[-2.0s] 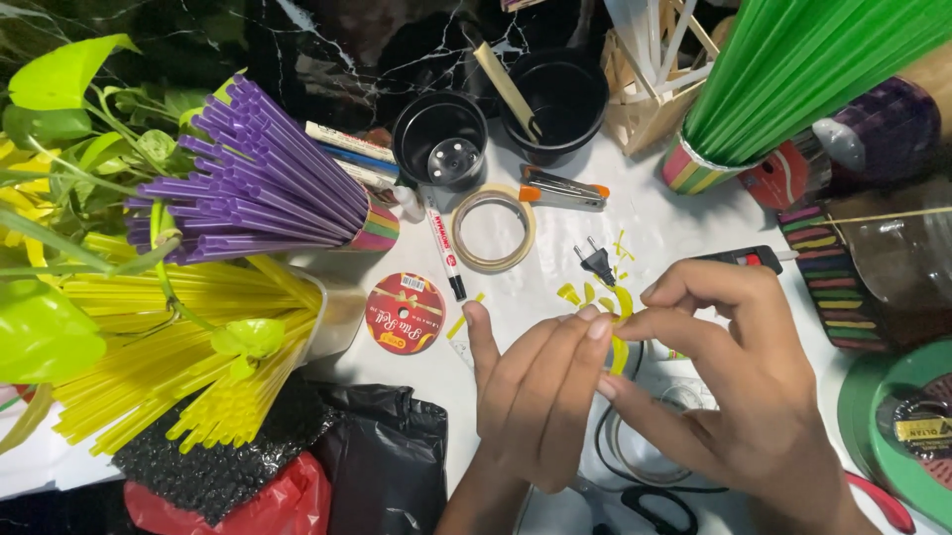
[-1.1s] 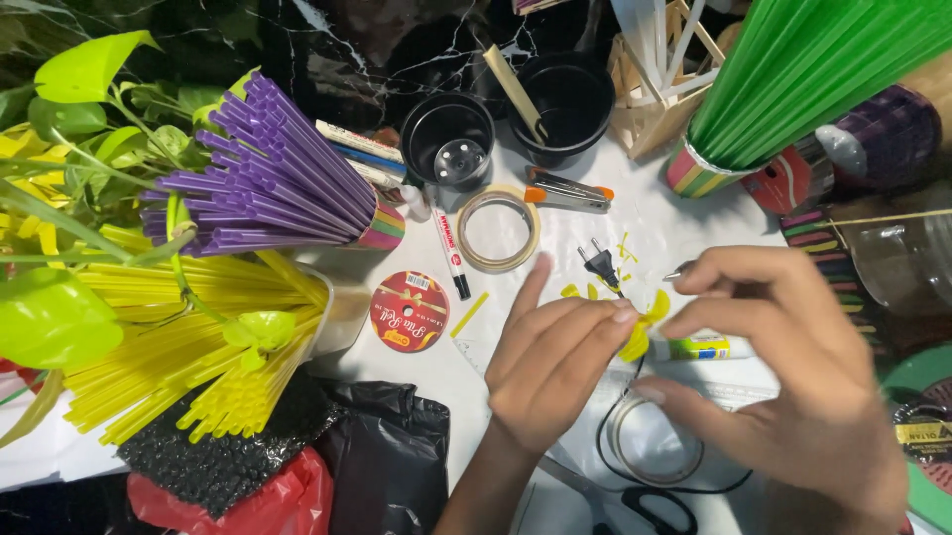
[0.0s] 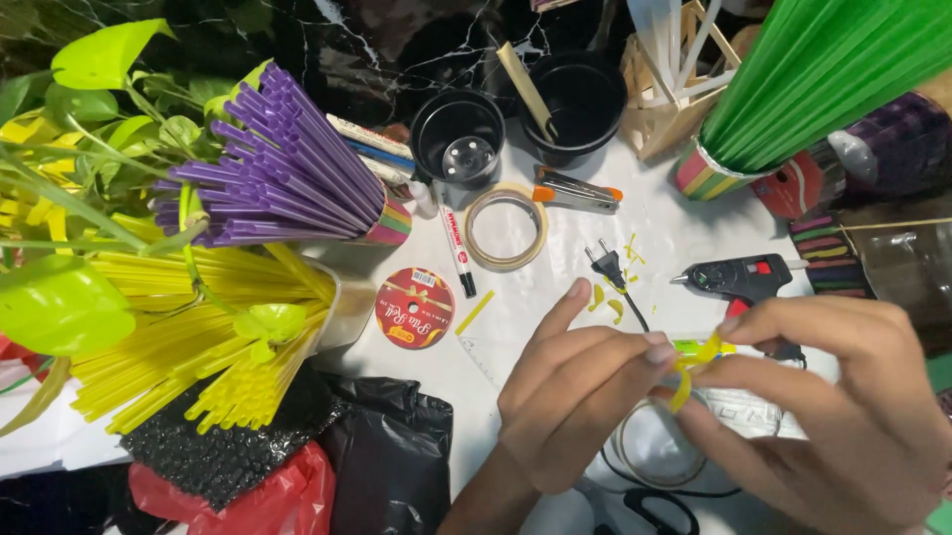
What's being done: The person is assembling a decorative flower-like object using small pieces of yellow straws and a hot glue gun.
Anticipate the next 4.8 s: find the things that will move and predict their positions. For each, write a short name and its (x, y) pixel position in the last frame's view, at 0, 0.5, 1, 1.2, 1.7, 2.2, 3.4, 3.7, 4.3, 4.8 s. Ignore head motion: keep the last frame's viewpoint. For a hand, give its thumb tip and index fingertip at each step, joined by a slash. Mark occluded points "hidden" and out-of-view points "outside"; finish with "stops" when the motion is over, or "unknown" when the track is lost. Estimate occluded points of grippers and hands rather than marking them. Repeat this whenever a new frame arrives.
yellow straw flower: (690, 367) (694, 347) (749, 427) (787, 482) (718, 417) (610, 312) (542, 263) (545, 267) (575, 309) (611, 458)
small clear glue bottle: (422, 198) (422, 198) (422, 198) (422, 198) (420, 201) (418, 204) (566, 296) (564, 309) hidden hidden
left hand: (650, 386)/(655, 343) (671, 352)/(666, 345) (746, 416)/(745, 409) (729, 520)/(778, 435) (699, 410)/(687, 406) (578, 328)/(567, 321) (529, 291)/(519, 275) (531, 297)/(524, 276) (557, 333)/(542, 300) (586, 441)/(589, 418)
right hand: (679, 399)/(694, 373) (692, 357)/(699, 331) (591, 251)/(587, 234) (451, 192)/(445, 163) (404, 191)/(389, 168) (442, 165)/(437, 162) (601, 262)/(586, 264) (608, 266)/(592, 276) (619, 326)/(612, 312) (687, 463)/(673, 440)

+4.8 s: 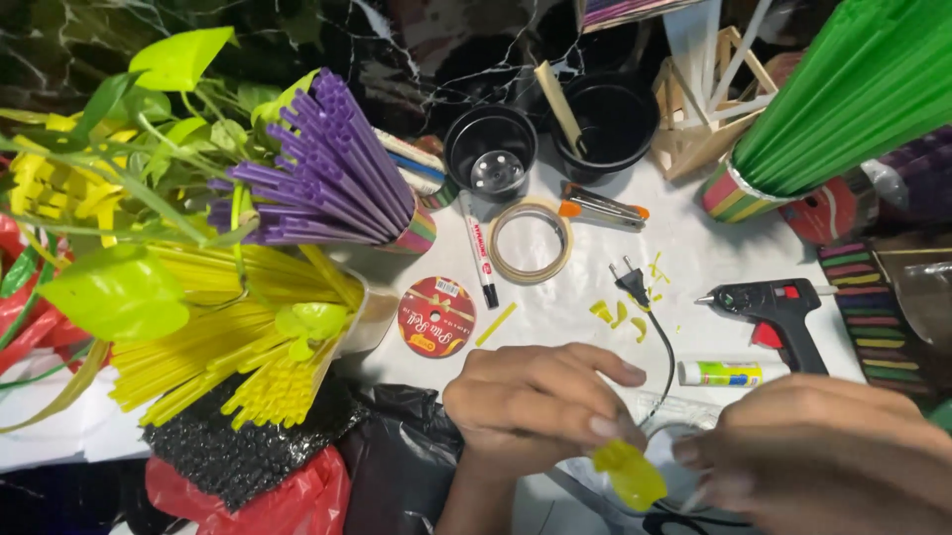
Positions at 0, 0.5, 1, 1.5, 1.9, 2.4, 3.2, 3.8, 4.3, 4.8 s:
yellow straw flower: (629, 470) (624, 449) (659, 422) (683, 382) (681, 387) (734, 453) (733, 459) (729, 450) (718, 420) (680, 385)
left hand: (604, 451)/(608, 428) (606, 434)/(615, 412) (634, 408)/(643, 393) (630, 398)/(659, 382) (637, 390)/(667, 383) (711, 467)/(725, 458) (692, 464)/(703, 470) (687, 465)/(693, 470) (697, 432)/(698, 433) (679, 403)/(669, 402)
right hand: (703, 479)/(689, 455) (745, 504)/(694, 459) (747, 503)/(697, 450) (721, 378)/(704, 410) (705, 408)/(690, 399) (751, 434)/(728, 444) (729, 430)/(720, 447) (731, 426)/(721, 439) (706, 415)/(691, 412) (686, 397)/(663, 386)

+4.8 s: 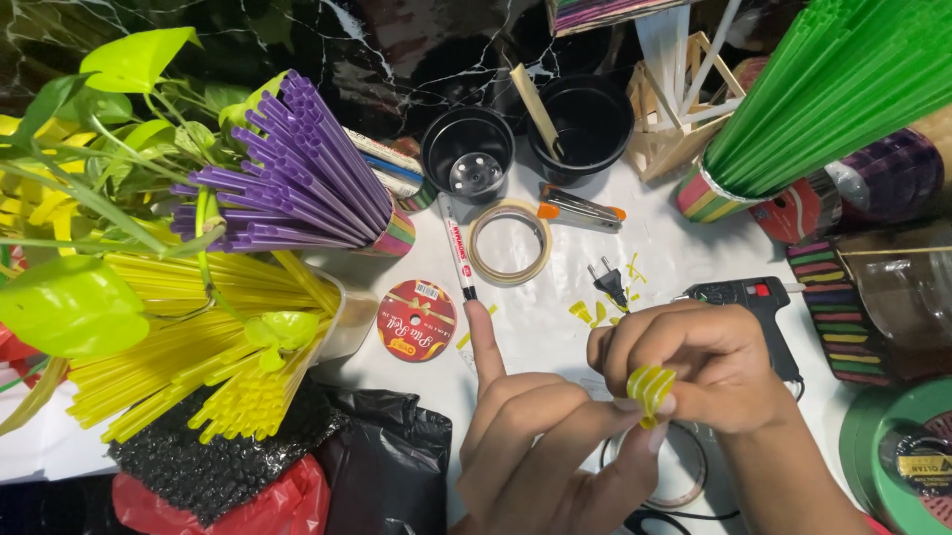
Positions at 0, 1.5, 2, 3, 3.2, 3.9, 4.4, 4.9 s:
yellow straw flower: (650, 391) (633, 380) (650, 395) (541, 357) (459, 351) (440, 331) (538, 303) (577, 408)
left hand: (649, 409)/(640, 407) (627, 398)/(624, 396) (631, 411)/(634, 412) (534, 373)/(522, 376) (444, 368)/(431, 366) (418, 336)/(415, 320) (515, 294)/(529, 285) (604, 341)/(611, 344)
right hand: (658, 401)/(637, 390) (645, 386)/(620, 375) (669, 389)/(651, 392) (646, 292)/(644, 266) (607, 295)/(600, 288) (417, 223)/(418, 219) (548, 234)/(544, 197) (632, 394)/(619, 359)

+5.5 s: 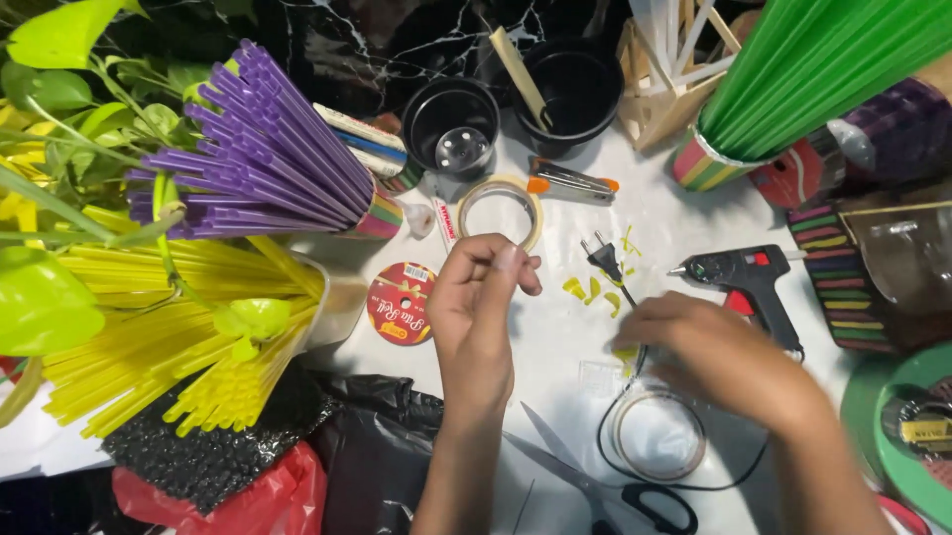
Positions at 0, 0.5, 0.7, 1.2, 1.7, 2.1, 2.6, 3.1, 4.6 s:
yellow straw flower: (625, 354) (604, 321) (613, 300) (626, 306) (627, 311) (632, 323) (634, 332) (568, 293) (655, 385)
small yellow straw petal: hidden hidden hidden hidden hidden hidden hidden (606, 294) (717, 404)
left hand: (508, 252)/(520, 262) (559, 301)/(584, 287) (597, 311)/(594, 277) (605, 310)/(615, 295) (609, 312)/(612, 294) (619, 323)/(617, 305) (614, 318)/(618, 310) (546, 297)/(552, 296) (634, 367)/(634, 352)
right hand: (660, 375)/(615, 350) (613, 341)/(593, 319) (622, 316)/(590, 271) (630, 329)/(626, 272) (645, 330)/(645, 299) (657, 338)/(653, 307) (652, 351)/(652, 314) (634, 292)/(612, 295) (699, 392)/(713, 376)

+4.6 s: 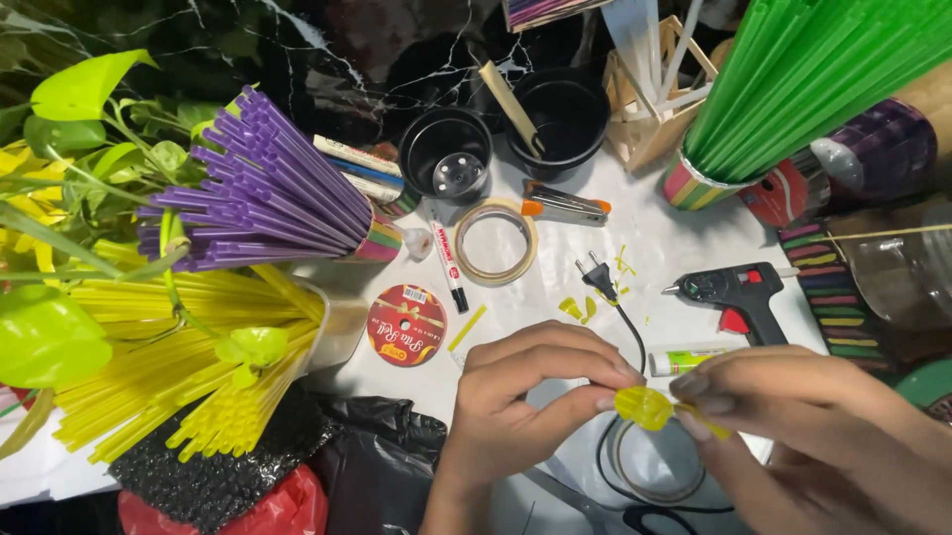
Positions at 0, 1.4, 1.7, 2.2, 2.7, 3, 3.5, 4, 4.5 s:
yellow straw flower: (643, 406) (650, 359) (652, 364) (656, 405) (661, 417) (666, 416) (667, 425) (677, 465) (674, 457)
small yellow straw petal: (705, 424) (702, 388) (707, 387) hidden hidden hidden hidden hidden hidden
left hand: (622, 388)/(622, 372) (636, 359)/(621, 349) (637, 362)/(625, 354) (625, 413)/(632, 392) (629, 410)/(641, 420) (627, 405)/(644, 418) (624, 428)/(648, 431) (619, 462)/(655, 456) (606, 487)/(655, 459)
right hand: (688, 412)/(700, 396) (690, 372)/(672, 364) (686, 364)/(675, 365) (688, 440)/(656, 402) (675, 424)/(663, 423) (700, 446)/(675, 413) (695, 452)/(683, 430) (689, 467)/(705, 436) (692, 456)/(683, 468)

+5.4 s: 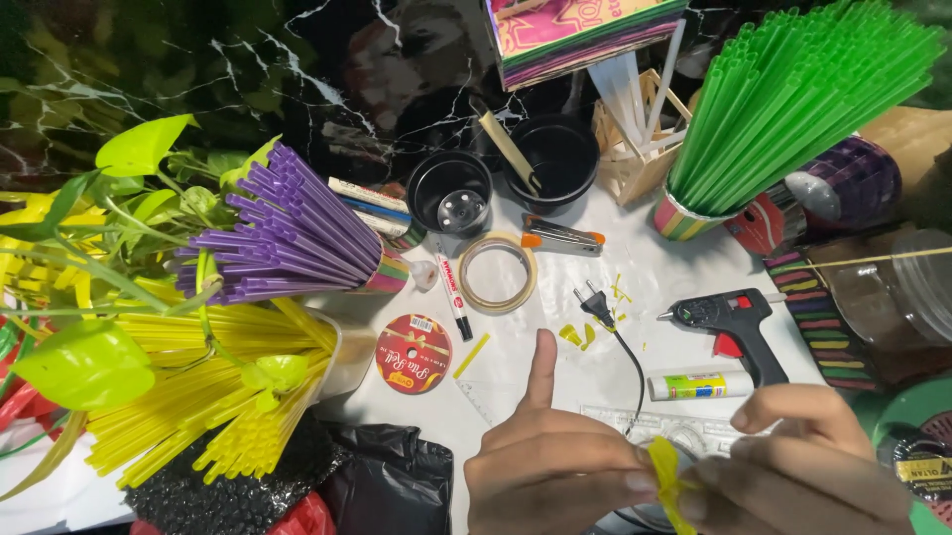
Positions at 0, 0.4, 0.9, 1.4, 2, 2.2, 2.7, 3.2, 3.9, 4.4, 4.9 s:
yellow straw flower: (668, 481) (671, 480) (666, 466) (663, 472) (666, 460) (663, 467) (663, 465) (659, 454) (659, 464) (660, 455) (659, 434)
small yellow straw petal: hidden hidden hidden hidden hidden hidden (681, 470) (674, 452) (691, 474) (705, 492) (710, 477)
left hand: (633, 485)/(649, 484) (632, 490)/(653, 484) (642, 463)/(660, 472) (629, 468)/(650, 471) (652, 450)/(654, 450) (640, 456)/(644, 457) (622, 456)/(653, 471) (626, 455)/(643, 457) (605, 464)/(632, 468) (617, 451)/(641, 453) (628, 438)/(648, 446)
right hand: (693, 461)/(694, 487) (696, 422)/(710, 459) (682, 449)/(686, 465) (661, 470)/(669, 473) (679, 469)/(659, 455) (675, 471)/(669, 472) (672, 473)/(665, 474) (662, 455)/(673, 459) (664, 458)/(670, 460) (663, 444)/(675, 454) (672, 438)/(684, 427)

